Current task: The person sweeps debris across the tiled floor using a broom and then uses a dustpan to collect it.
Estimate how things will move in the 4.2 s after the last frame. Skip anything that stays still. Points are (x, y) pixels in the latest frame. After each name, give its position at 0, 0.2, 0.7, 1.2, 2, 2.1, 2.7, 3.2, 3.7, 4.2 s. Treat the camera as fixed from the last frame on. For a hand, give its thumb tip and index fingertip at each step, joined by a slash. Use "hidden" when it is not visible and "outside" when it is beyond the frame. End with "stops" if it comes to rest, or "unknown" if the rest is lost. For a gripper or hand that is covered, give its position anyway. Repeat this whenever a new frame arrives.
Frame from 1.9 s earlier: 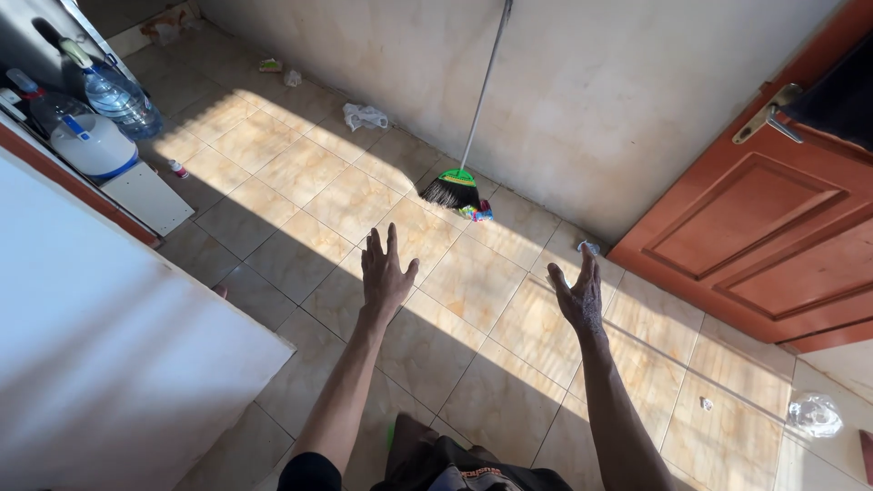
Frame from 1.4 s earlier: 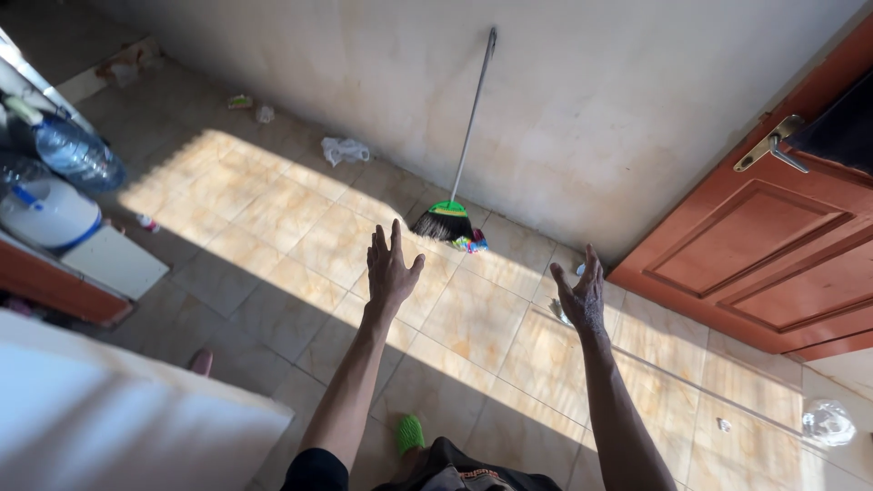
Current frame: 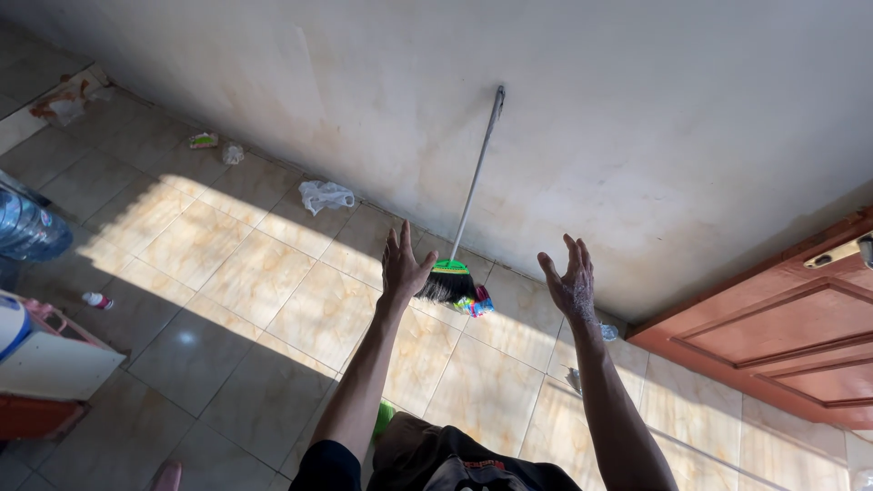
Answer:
green broom with black bristles and metal handle: (452, 267) (452, 267) (452, 267) (452, 267) (452, 267) (456, 184) (461, 178) (449, 192) (439, 239) (443, 259)
left hand: (435, 254)/(403, 218) (432, 223)/(401, 187) (421, 150)/(400, 113) (434, 119)/(415, 84) (489, 96)/(481, 90) (494, 95)/(486, 89) (502, 95)/(497, 99) (485, 165)/(489, 165) (458, 305)/(474, 285) (461, 333)/(469, 325)
right hand: (540, 256)/(568, 236) (532, 225)/(562, 208) (511, 162)/(542, 153) (494, 122)/(523, 116) (495, 104)/(512, 103) (494, 108)/(509, 108) (497, 116)/(498, 116) (495, 159)/(501, 167) (483, 275)/(467, 284) (473, 316)/(454, 326)

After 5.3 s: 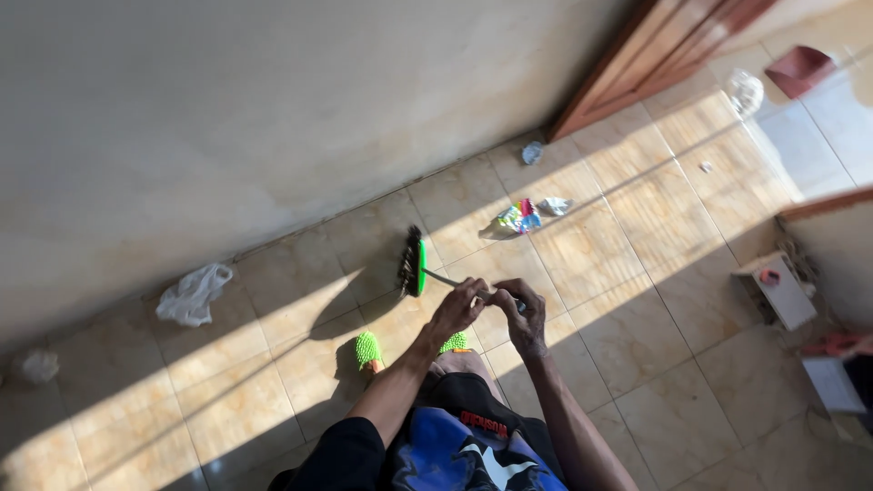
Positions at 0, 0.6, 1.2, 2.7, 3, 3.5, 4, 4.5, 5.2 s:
green broom with black bristles and metal handle: (420, 267) (454, 223) (471, 230) (519, 257) (554, 283) (585, 317) (658, 311) (665, 253) (674, 243)
colorful snack wrapper: (518, 217) (518, 217) (518, 217) (584, 216) (600, 203) stops
left hand: (482, 301)/(484, 291) (477, 287)/(476, 283) (456, 292)/(452, 292) (494, 317)/(487, 311) (550, 365)/(548, 355) (557, 355)/(563, 351) (617, 349)/(619, 345) (636, 314)/(635, 313) (660, 307)/(657, 304)
right hand: (499, 290)/(495, 287) (471, 298)/(469, 303) (419, 287)/(426, 304) (454, 327)/(456, 335) (574, 376)/(563, 386) (603, 352)/(593, 369) (668, 332)/(657, 349) (702, 321)/(688, 333) (749, 327)/(717, 334)

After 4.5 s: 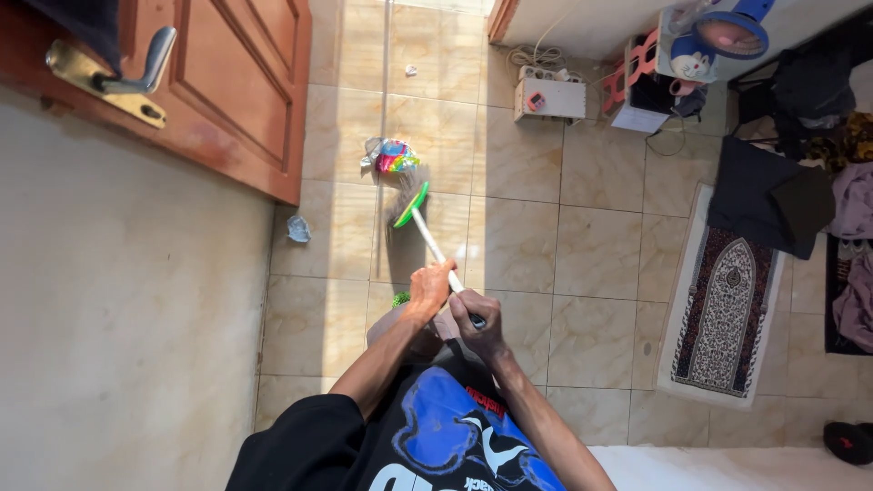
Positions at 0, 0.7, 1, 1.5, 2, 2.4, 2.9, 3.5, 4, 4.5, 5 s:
green broom with black bristles and metal handle: (412, 206) (413, 182) (458, 161) (449, 152) (436, 142) (407, 79) (458, 87) outside outside outside outside
left hand: (453, 272)/(453, 269) (460, 238)/(458, 235) (503, 206)/(493, 210) (485, 192)/(477, 194) (452, 187)/(446, 184) (457, 159)/(447, 156) (469, 147)/(465, 142) (515, 72)/(509, 68) (521, 23)/(514, 21) outside outside
right hand: (452, 296)/(459, 312) (484, 240)/(482, 262) (532, 203)/(523, 229) (492, 178)/(495, 197) (426, 157)/(437, 178) (440, 154)/(442, 165) (461, 116)/(470, 135) (512, 33)/(524, 51) outside outside outside

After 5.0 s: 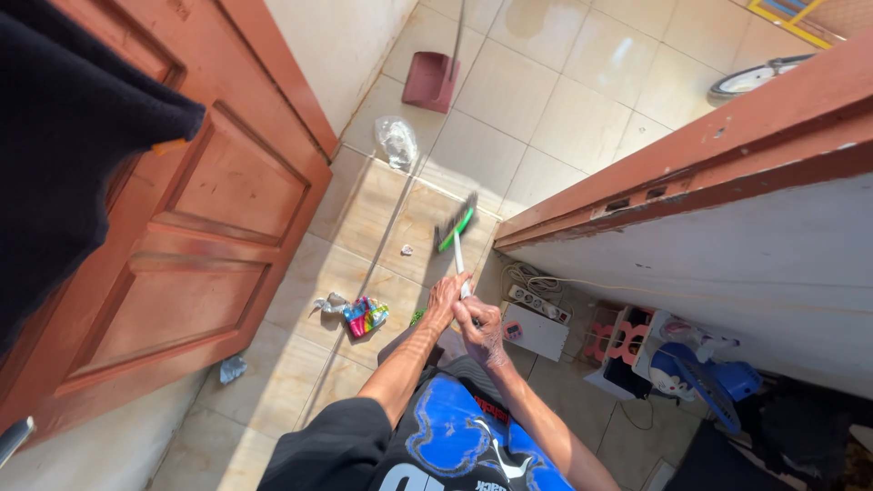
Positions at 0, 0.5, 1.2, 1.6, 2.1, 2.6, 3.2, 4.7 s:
green broom with black bristles and metal handle: (457, 228) (397, 205) (403, 259) (427, 213) (422, 243) (376, 240) (334, 230) (340, 282)
colorful snack wrapper: (364, 316) (364, 316) (364, 316) (364, 316) (416, 263) (389, 244) (355, 219) (355, 219)
left hand: (470, 289)/(470, 275) (437, 258)/(429, 248) (453, 244)/(457, 247) (488, 212)/(476, 213) (442, 205)/(448, 201) (379, 185)/(372, 189) (233, 210)/(225, 211) (413, 176)/(394, 145)
right hand: (455, 304)/(464, 319) (418, 315)/(421, 308) (448, 263)/(459, 272) (491, 246)/(500, 249) (446, 233)/(462, 232) (321, 202)/(314, 183) (175, 220)/(166, 205) (511, 196)/(533, 177)

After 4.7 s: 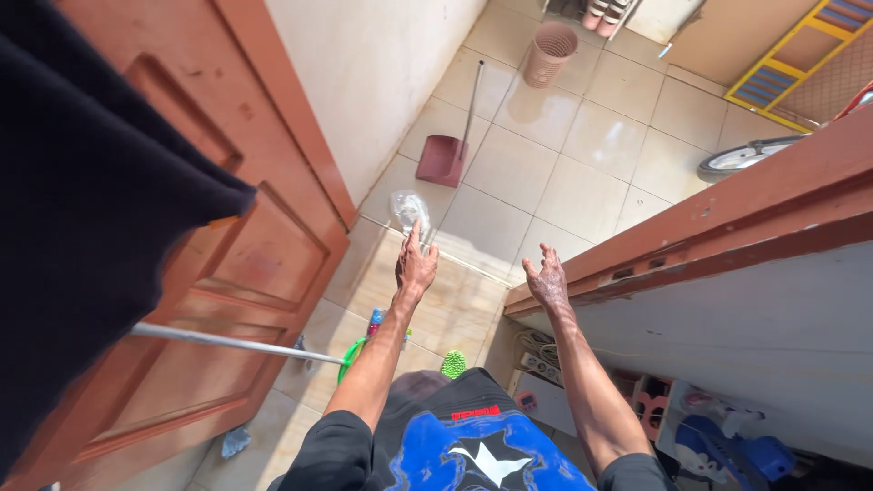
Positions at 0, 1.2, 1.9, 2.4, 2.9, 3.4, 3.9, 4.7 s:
maroon long-handled dustpan: (442, 160) (442, 160) (401, 98) (392, 85) (380, 77) (351, 9) outside (367, 56)
left hand: (435, 246)/(417, 219) (435, 146)/(419, 128) (431, 95)/(410, 79) (434, 90)/(428, 85) (391, 22)/(381, 33) outside outside outside
right hand: (524, 261)/(542, 243) (492, 159)/(503, 147) (443, 98)/(437, 83) (436, 105)/(429, 90) (389, 47)/(384, 41) outside outside outside

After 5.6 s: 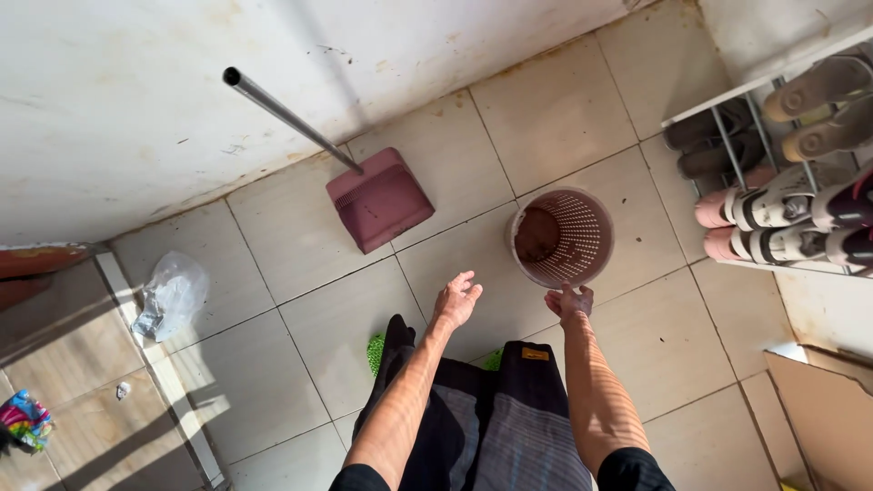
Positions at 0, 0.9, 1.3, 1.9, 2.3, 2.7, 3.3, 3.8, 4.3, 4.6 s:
pink perforated wastebasket: (561, 239) (455, 200) (455, 200) (455, 200) (455, 200) hidden hidden hidden hidden hidden
left hand: (479, 287)/(471, 272) (440, 245)/(421, 230) (412, 259)/(373, 245) (295, 216)/(254, 217) (200, 202)/(156, 202) (105, 182)/(61, 176) (19, 167)/outside outside outside outside
right hand: (563, 281)/(581, 283) (494, 226)/(513, 227) (465, 224)/(490, 201) (371, 172)/(394, 140) (268, 154)/(292, 118) (182, 142)/(211, 106) (49, 91)/(63, 54) outside outside outside

